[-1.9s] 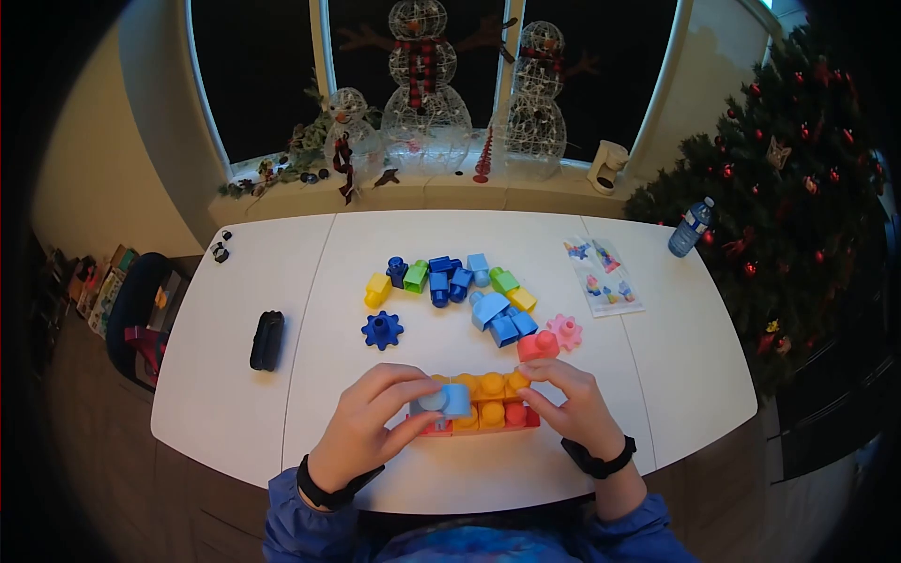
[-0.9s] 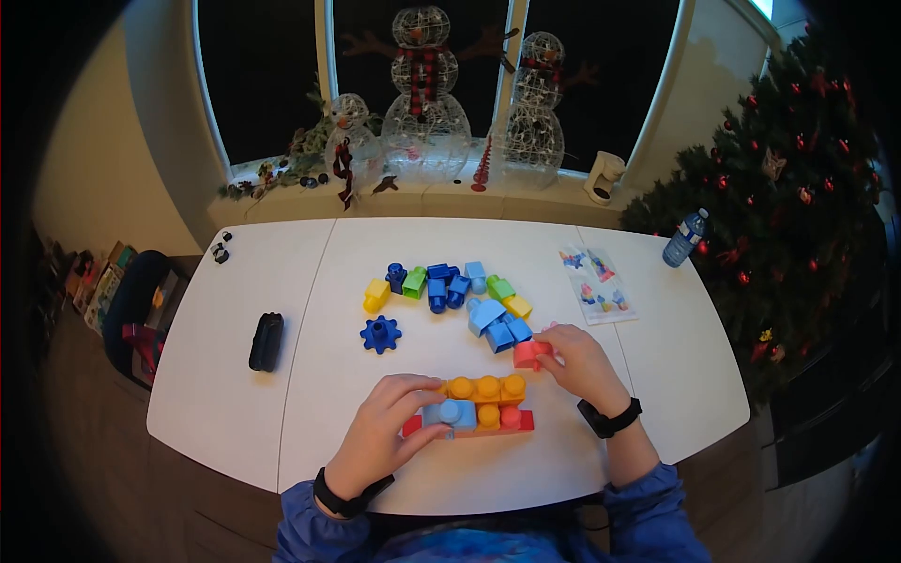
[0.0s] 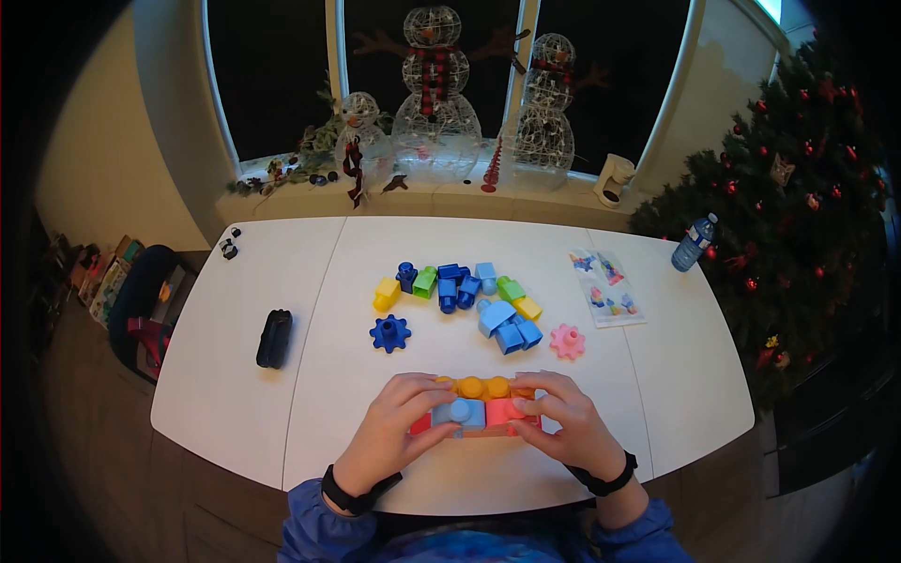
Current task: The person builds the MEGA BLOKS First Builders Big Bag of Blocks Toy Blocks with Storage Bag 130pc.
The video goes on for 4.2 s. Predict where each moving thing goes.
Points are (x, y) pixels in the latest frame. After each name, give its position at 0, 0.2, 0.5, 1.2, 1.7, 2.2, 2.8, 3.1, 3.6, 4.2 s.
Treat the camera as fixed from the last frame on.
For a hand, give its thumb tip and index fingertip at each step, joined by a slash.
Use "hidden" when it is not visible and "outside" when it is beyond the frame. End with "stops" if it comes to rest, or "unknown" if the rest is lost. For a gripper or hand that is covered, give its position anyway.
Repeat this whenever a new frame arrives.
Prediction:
yellow single-stud block: (386, 293) (386, 293) (386, 293) (398, 294) (444, 381) stops
dark blue single-stud block: (446, 294) (446, 294) (446, 294) (446, 294) (446, 294) (446, 294) (447, 308) (439, 292) (487, 347) (473, 380)
left hand: (454, 431)/(452, 397) (424, 408)/(421, 368) (391, 304)/(371, 286) (399, 311)/(398, 280) (443, 401)/(452, 363) (434, 342)/(441, 304) (431, 307)/(444, 292) (438, 312)/(432, 282) (471, 380)/(471, 327) (468, 430)/(456, 368)
right hand: (514, 427)/(518, 407) (514, 426)/(519, 406) (514, 426)/(519, 408) (514, 428)/(517, 407) (514, 427)/(516, 407) (514, 427)/(517, 407) (513, 427)/(520, 408) (517, 427)/(521, 403) (492, 375)/(497, 318) (479, 398)/(481, 372)

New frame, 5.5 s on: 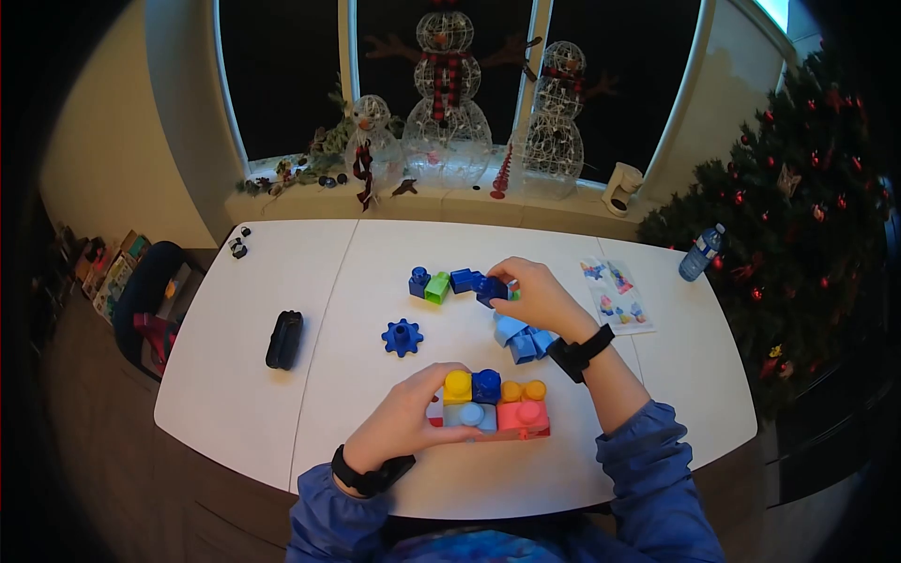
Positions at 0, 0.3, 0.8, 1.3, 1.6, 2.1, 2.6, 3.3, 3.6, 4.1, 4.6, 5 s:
dark blue single-stud block: (491, 291) (526, 360) (514, 382) stops
yellow single-stud block: (542, 314) (542, 314) (542, 314) (540, 311) (541, 314) (555, 363) (540, 380) stops
green single-stud block: (438, 287) (438, 287) (438, 287) (438, 287) (438, 287) (438, 287) (438, 287) (438, 287) (451, 281) (468, 333) (466, 371) (462, 374)
right hand: (496, 304)/(488, 273) (534, 378)/(532, 332) (523, 403)/(518, 380) (534, 314)/(542, 299) (540, 327)/(541, 303) (564, 383)/(562, 342) (545, 402)/(544, 370) (540, 394)/(547, 374) (539, 395)/(547, 372) (539, 396)/(547, 373) (539, 395)/(548, 373) (532, 313)/(531, 295)

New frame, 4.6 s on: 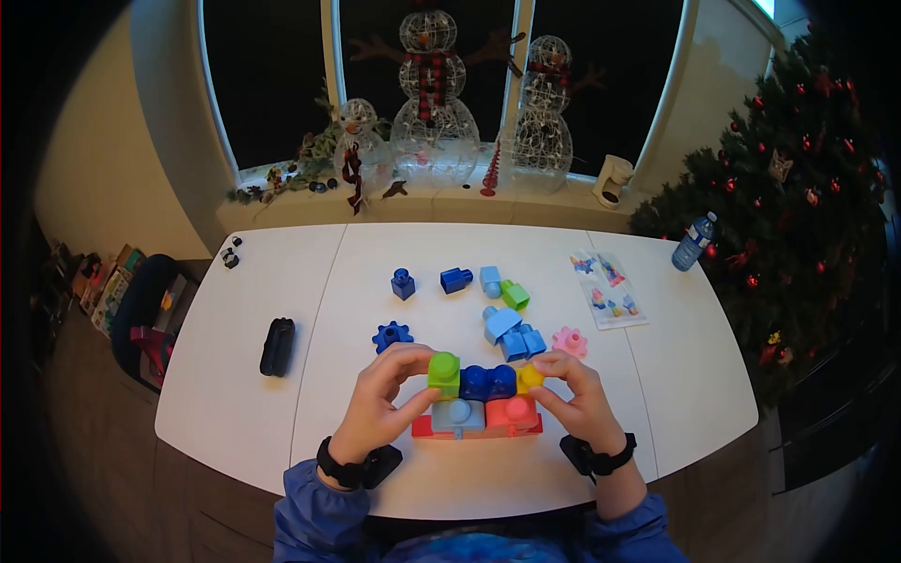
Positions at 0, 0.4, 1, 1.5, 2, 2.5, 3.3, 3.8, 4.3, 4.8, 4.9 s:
dark blue single-stud block: (455, 280) (455, 280) (452, 283) (484, 286) (474, 373) stops
dark blue single-stud block: (403, 283) (403, 283) (403, 283) (403, 283) (403, 283) (403, 283) (464, 285) (523, 337) (508, 371) stops
left hand: (437, 395)/(434, 356) (463, 420)/(435, 354) (462, 423)/(438, 356) (446, 400)/(432, 366) (447, 400)/(432, 370) (412, 320)/(399, 286) (459, 301)/(477, 240) (456, 376)/(462, 300) (461, 397)/(456, 356) (471, 417)/(446, 352) (470, 416)/(448, 362)
right hand: (528, 393)/(536, 371) (517, 311)/(516, 293) (463, 290)/(455, 277) (491, 306)/(480, 266) (477, 395)/(463, 353) (529, 390)/(524, 358) (514, 324)/(512, 270) (528, 357)/(529, 302) (517, 391)/(506, 351) (508, 295)/(516, 281) (506, 297)/(513, 283)

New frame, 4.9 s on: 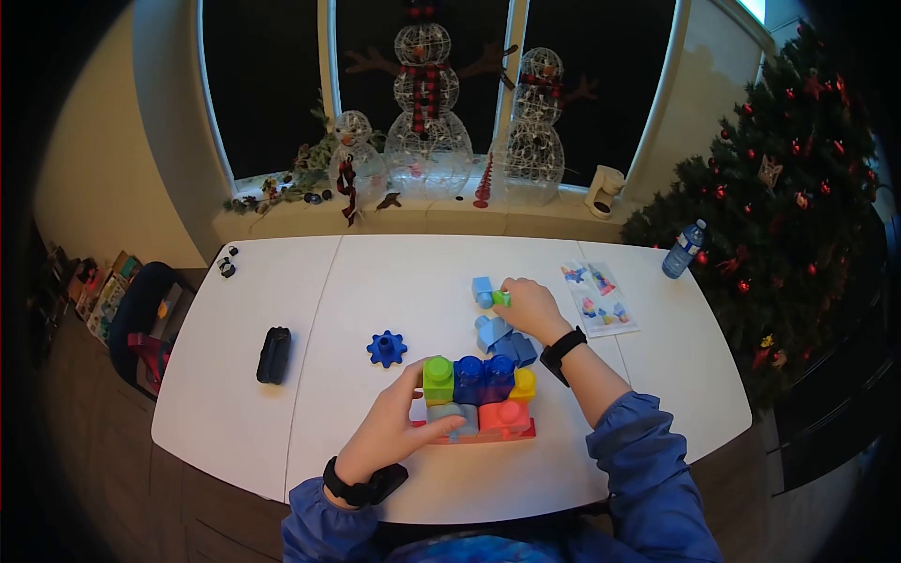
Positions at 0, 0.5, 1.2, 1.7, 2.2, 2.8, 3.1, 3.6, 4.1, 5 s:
green single-stud block: (501, 298) (516, 298) (528, 373) stops
medium blue single-stud block: (522, 348) (522, 348) (522, 348) (519, 346) (517, 344) (540, 299) (474, 364) (466, 371) stops
left hand: (463, 420)/(441, 368) (458, 420)/(443, 374) (459, 422)/(442, 364) (453, 404)/(439, 357) (456, 396)/(440, 365) stops
right hand: (497, 306)/(505, 293) (523, 314)/(524, 276) (534, 393)/(529, 356) (525, 345)/(526, 328) (516, 352)/(516, 336) (529, 314)/(538, 277) (475, 374)/(468, 330) (493, 328)/(478, 304) (491, 363)/(479, 345) (515, 351)/(508, 322)

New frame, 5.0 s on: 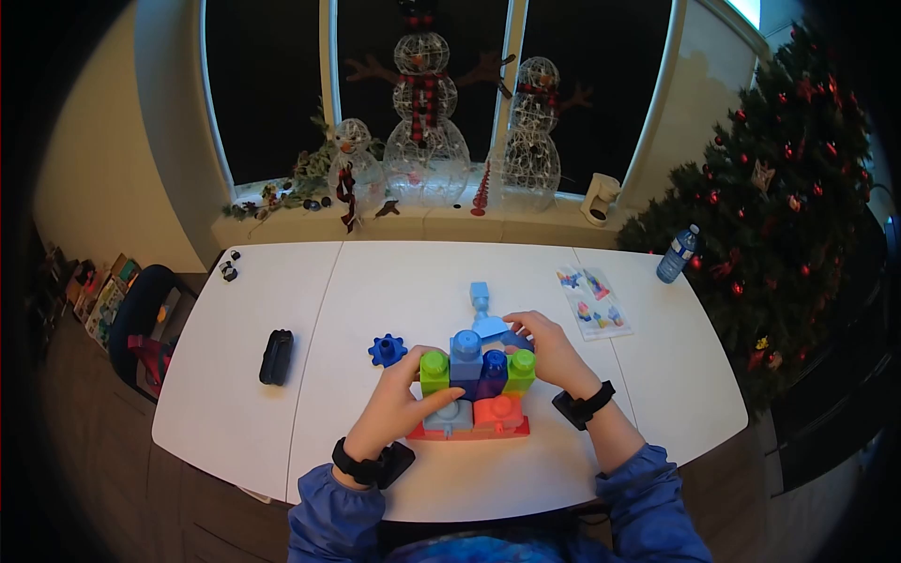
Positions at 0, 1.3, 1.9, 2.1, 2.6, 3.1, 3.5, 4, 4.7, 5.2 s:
red and orange block base assembly: (469, 436) (469, 436) (469, 436) (469, 436) (469, 436) (469, 436) (469, 436) (469, 436) (469, 430) (468, 416)
light blue block with axle peg: (449, 415) (449, 415) (449, 415) (449, 415) (449, 415) (449, 415) (449, 415) (449, 415) (451, 408) (450, 390)
coral pink block with axle peg: (498, 412) (498, 412) (498, 412) (498, 412) (498, 412) (498, 412) (498, 412) (498, 412) (499, 404) (498, 388)
dark blue single-stud block: (490, 394) (490, 394) (490, 394) (490, 394) (490, 394) (490, 394) (490, 394) (490, 394) (492, 383) (492, 367)
yellow single-stud block: (515, 393) (515, 393) (515, 393) (515, 393) (515, 393) (515, 393) (515, 393) (515, 393) (515, 382) (515, 368)
green single-stud block: (434, 370) (434, 370) (434, 370) (434, 370) (434, 370) (434, 370) (434, 370) (434, 370) (437, 359) (439, 343)
dark blue single-stud block: (467, 386) (467, 386) (467, 386) (467, 386) (467, 386) (467, 386) (467, 386) (467, 386) (466, 379) (467, 359)
green single-stud block: (521, 369) (521, 369) (521, 369) (521, 369) (521, 369) (521, 369) (521, 369) (521, 369) (521, 361) (520, 346)
medium blue single-stud block: (515, 341) (496, 361) (496, 361) (496, 361) (496, 361) (496, 361) (496, 361) (496, 361) (497, 363) (497, 343)
light blue rounded wide block: (490, 327) (486, 325) (491, 328) (493, 321) (504, 284) (483, 336) (486, 339) (486, 339) (487, 328) (483, 310)
light blue single-stud block: (480, 296) (480, 296) (480, 296) (480, 296) hidden hidden hidden (477, 291) (524, 250) (492, 270)
left hand: (461, 395)/(446, 362) (461, 395)/(447, 363) (461, 394)/(447, 363) (462, 393)/(448, 362) (462, 394)/(447, 362) (461, 395)/(448, 363) (461, 394)/(449, 363) (461, 396)/(449, 364) (462, 383)/(450, 355) (461, 364)/(450, 336)
right hand: (511, 352)/(505, 324) (487, 355)/(481, 331) (489, 349)/(482, 327) (488, 356)/(480, 337) (508, 295)/(506, 253) (488, 350)/(477, 314) (487, 293)/(476, 261) (477, 318)/(471, 304) (528, 264)/(532, 225) (491, 287)/(484, 239)

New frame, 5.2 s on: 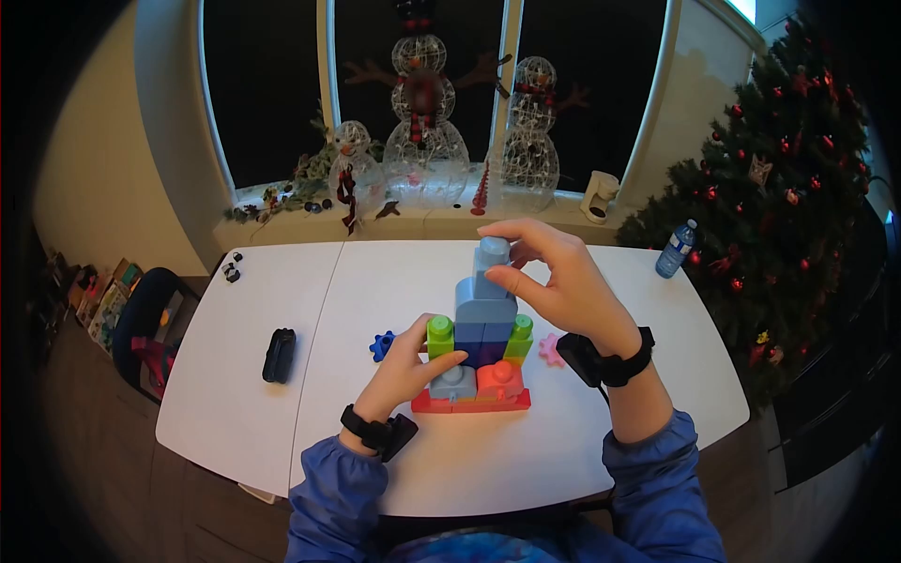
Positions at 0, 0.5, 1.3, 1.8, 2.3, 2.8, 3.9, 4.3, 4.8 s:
dark blue gear piece: (383, 345) (383, 345) (399, 363) (453, 406) (449, 399) stops
pink gear piece: (550, 350) (550, 350) hidden hidden hidden hidden (512, 403) (502, 397) (501, 392)
left hand: (463, 356)/(452, 329) (392, 317)/(380, 288) (400, 383)/(382, 358) (459, 432)/(447, 411) (449, 420)/(414, 325) (456, 416)/(427, 319) (466, 363)/(471, 348) stops
right hand: (490, 276)/(483, 231) (520, 314)/(519, 284) (513, 331)/(515, 325) (512, 332)/(514, 325) (513, 331)/(514, 326) (514, 333)/(511, 323) (517, 424)/(529, 418) (504, 418)/(518, 414) (499, 411)/(513, 407)

